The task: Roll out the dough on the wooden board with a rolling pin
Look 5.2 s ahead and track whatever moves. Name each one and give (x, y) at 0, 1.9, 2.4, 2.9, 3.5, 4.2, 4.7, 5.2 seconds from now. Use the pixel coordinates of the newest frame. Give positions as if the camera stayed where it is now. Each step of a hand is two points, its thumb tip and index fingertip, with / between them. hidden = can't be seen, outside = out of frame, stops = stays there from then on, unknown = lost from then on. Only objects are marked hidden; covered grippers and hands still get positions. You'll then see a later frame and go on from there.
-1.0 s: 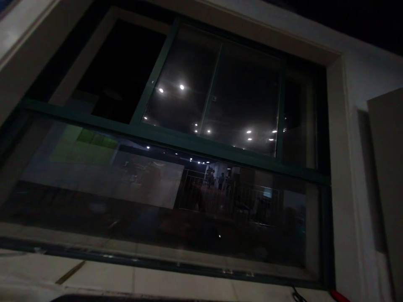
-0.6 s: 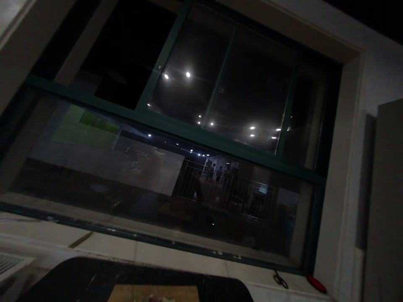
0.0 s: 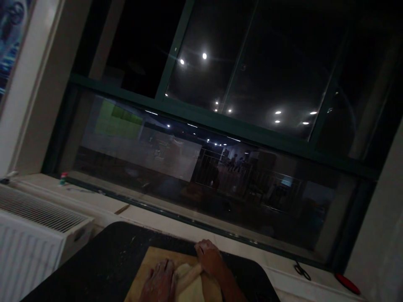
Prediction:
wooden rolling pin: (190, 276) (194, 272) (200, 285) (203, 300) (199, 277) outside (202, 300) (202, 290)
flat pale dough: (191, 289) (195, 284) (195, 293) (195, 295) (189, 298) (190, 294) (190, 301) (190, 301)
left hand: (167, 280)/(175, 270) (179, 273)/(183, 262) (183, 279)/(188, 262) (186, 285)/(193, 268) (186, 264)/(186, 250) (182, 277)/(193, 263) (190, 271)/(194, 257) (191, 268)/(192, 250)
right hand: (199, 246)/(195, 248) (193, 252)/(196, 251) (214, 279)/(207, 269) unknown

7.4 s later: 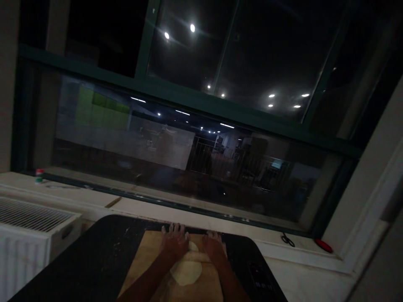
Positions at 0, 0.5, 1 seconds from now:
wooden rolling pin: (195, 257) (194, 276) (189, 276)
left hand: (185, 235)/(185, 228) (182, 266)/(188, 250) (174, 275)/(181, 255)
right hand: (206, 239)/(205, 237) (211, 278)/(206, 265) (205, 272)/(202, 261)

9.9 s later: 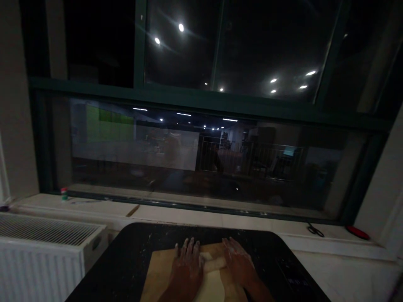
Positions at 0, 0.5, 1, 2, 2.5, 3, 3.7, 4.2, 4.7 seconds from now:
wooden rolling pin: (213, 264) (216, 278) (207, 255) (220, 274) (222, 272) outside (226, 291) outside (204, 283)
flat pale dough: (210, 284) (207, 279) (206, 270) (209, 294) (211, 292) (205, 283) (211, 285) (205, 280) (201, 279)
left hand: (198, 259)/(200, 245) (202, 286)/(209, 268) (189, 255)/(192, 244) (204, 267)/(210, 251) (205, 270)/(209, 252) outside/(217, 294) (207, 287)/(218, 272) outside/(216, 288) (190, 261)/(198, 248)
right hand: (227, 253)/(222, 243) (229, 266)/(222, 256) unknown

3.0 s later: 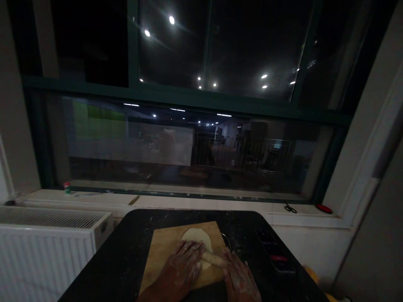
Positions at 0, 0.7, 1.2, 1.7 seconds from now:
wooden rolling pin: (213, 259) (214, 250) (211, 257) (197, 246)
left hand: (196, 264)/(206, 248) (199, 248)/(208, 237) (199, 261)/(206, 246) (186, 232)/(193, 223)
right hand: (225, 273)/(222, 255) (226, 253)/(222, 244) (225, 260)/(220, 251) unknown

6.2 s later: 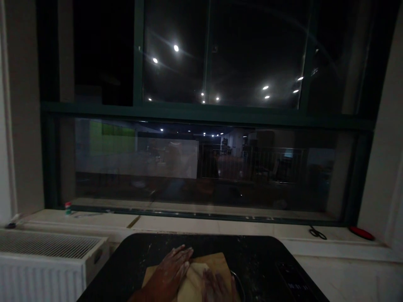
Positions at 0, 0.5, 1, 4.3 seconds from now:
wooden rolling pin: (196, 279) (202, 274) (195, 285) (203, 278)
left hand: (184, 268)/(193, 255) (189, 257)/(197, 248) (178, 282)/(186, 264) (203, 252)/(210, 244)

